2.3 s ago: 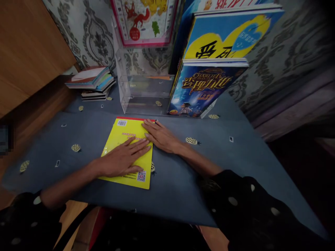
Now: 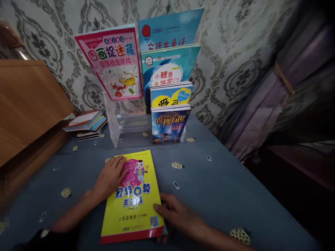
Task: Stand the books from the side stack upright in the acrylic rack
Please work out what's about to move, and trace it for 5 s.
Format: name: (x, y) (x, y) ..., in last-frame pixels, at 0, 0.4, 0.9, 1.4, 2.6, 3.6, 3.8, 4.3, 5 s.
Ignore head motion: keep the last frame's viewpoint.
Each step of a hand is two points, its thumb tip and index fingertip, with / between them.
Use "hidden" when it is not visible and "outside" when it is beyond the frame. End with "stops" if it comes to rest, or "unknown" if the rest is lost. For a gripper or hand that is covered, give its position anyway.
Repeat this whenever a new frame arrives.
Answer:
left hand: (127, 168)/(128, 158) (124, 174)/(124, 161) (139, 169)/(140, 157) (149, 164)/(153, 155) (148, 175)/(154, 166) (142, 236)/(160, 232) (140, 234)/(160, 233) (139, 244)/(152, 233) (104, 225)/(115, 216)
right hand: (148, 205)/(147, 207) (156, 185)/(152, 182) (151, 184)/(145, 173) (150, 183)/(145, 172) (153, 161)/(148, 155) (149, 181)/(148, 161) (151, 200)/(147, 174) (154, 226)/(148, 187) (153, 230)/(143, 192)

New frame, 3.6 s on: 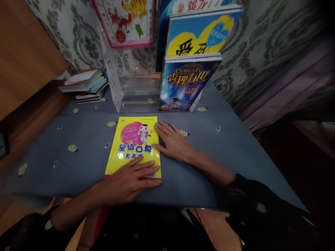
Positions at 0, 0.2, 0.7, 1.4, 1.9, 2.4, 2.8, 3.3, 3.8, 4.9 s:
left hand: (143, 184)/(160, 183) (142, 183)/(159, 183) (141, 189)/(152, 182) (109, 174)/(120, 169) (119, 156)/(128, 149) (125, 136)/(128, 128) (129, 129)/(131, 122) (144, 127)/(146, 119) (156, 145)/(163, 137) (146, 178)/(156, 168)
right hand: (152, 144)/(152, 127) (153, 159)/(150, 138) (154, 178)/(151, 148) (153, 181)/(146, 152) (137, 172)/(129, 153) (145, 135)/(143, 123) (151, 130)/(147, 121) (158, 121)/(150, 114) (157, 122)/(152, 114) (150, 131)/(145, 124)

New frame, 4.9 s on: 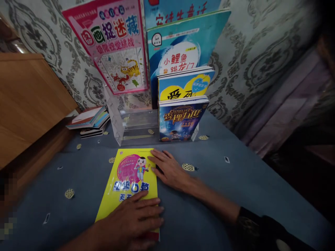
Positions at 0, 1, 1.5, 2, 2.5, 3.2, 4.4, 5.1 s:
yellow math workbook: (131, 187) (121, 182) (112, 187) (113, 187) (113, 187) (113, 188) (132, 182) (133, 180)
left hand: (152, 240)/(164, 224) (149, 205)/(145, 212) (135, 183)/(133, 178) (138, 171)/(134, 174) (135, 168)/(135, 173) (117, 178)/(120, 169) (122, 176)/(120, 168) (125, 171)/(124, 163)
right hand: (152, 168)/(146, 159) (150, 166)/(146, 165) (153, 161)/(145, 158) (154, 160)/(148, 156) (154, 160)/(148, 156) (148, 171)/(144, 164) (152, 156)/(151, 153) (154, 154)/(151, 150)

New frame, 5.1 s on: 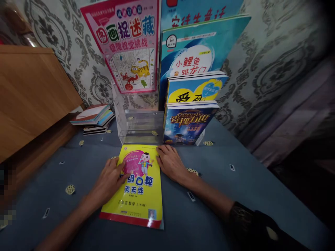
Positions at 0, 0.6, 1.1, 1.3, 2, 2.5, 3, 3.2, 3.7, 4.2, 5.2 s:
left hand: (127, 171)/(126, 162) (129, 166)/(128, 157) (136, 156)/(135, 150) (144, 155)/(147, 149) (154, 151)/(159, 147) (153, 176)/(157, 161) (148, 217)/(162, 208) (142, 221)/(163, 225) (141, 221)/(162, 225) (140, 221)/(162, 227) (117, 171)/(116, 163)
right hand: (157, 156)/(154, 152) (156, 154)/(153, 151) (156, 155)/(159, 148) (156, 154)/(158, 148) (157, 155)/(157, 147) (156, 154)/(157, 148) (155, 154)/(157, 148) (155, 154)/(157, 148) (156, 155)/(156, 147) (154, 182)/(150, 167) (155, 229)/(149, 192)

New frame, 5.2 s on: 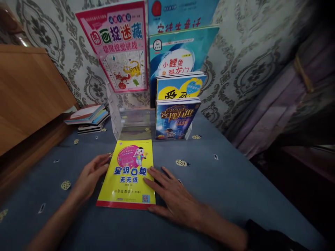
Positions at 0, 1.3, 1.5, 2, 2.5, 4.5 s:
yellow math workbook: (130, 171) (126, 161) (125, 153) (132, 186) (132, 186) (140, 156)
left hand: (113, 164)/(111, 157) (108, 166)/(108, 148) (106, 159)/(107, 148) (113, 182)/(119, 176) (114, 184)/(120, 178) (108, 153)/(118, 155)
right hand: (147, 212)/(143, 181) (150, 203)/(144, 188) (152, 191)/(152, 191) (156, 149)/(149, 151) (132, 164)/(123, 159) (160, 154)/(151, 147)

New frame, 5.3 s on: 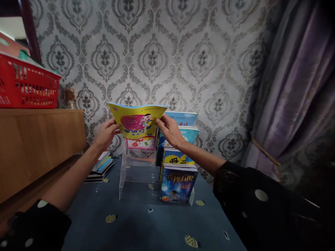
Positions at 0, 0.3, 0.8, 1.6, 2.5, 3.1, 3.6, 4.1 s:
yellow math workbook: (138, 123) (139, 125) (139, 126) (141, 126) (142, 129) stops
left hand: (121, 125)/(122, 122) (125, 129)/(124, 123) (129, 129)/(127, 124) (132, 123)/(131, 121) unknown
right hand: (156, 119)/(153, 121) (156, 121)/(153, 122) (156, 121)/(154, 123) (158, 108)/(154, 102) (155, 110)/(153, 106) (152, 103)/(152, 98) (149, 112)/(152, 116) (149, 109)/(151, 113)

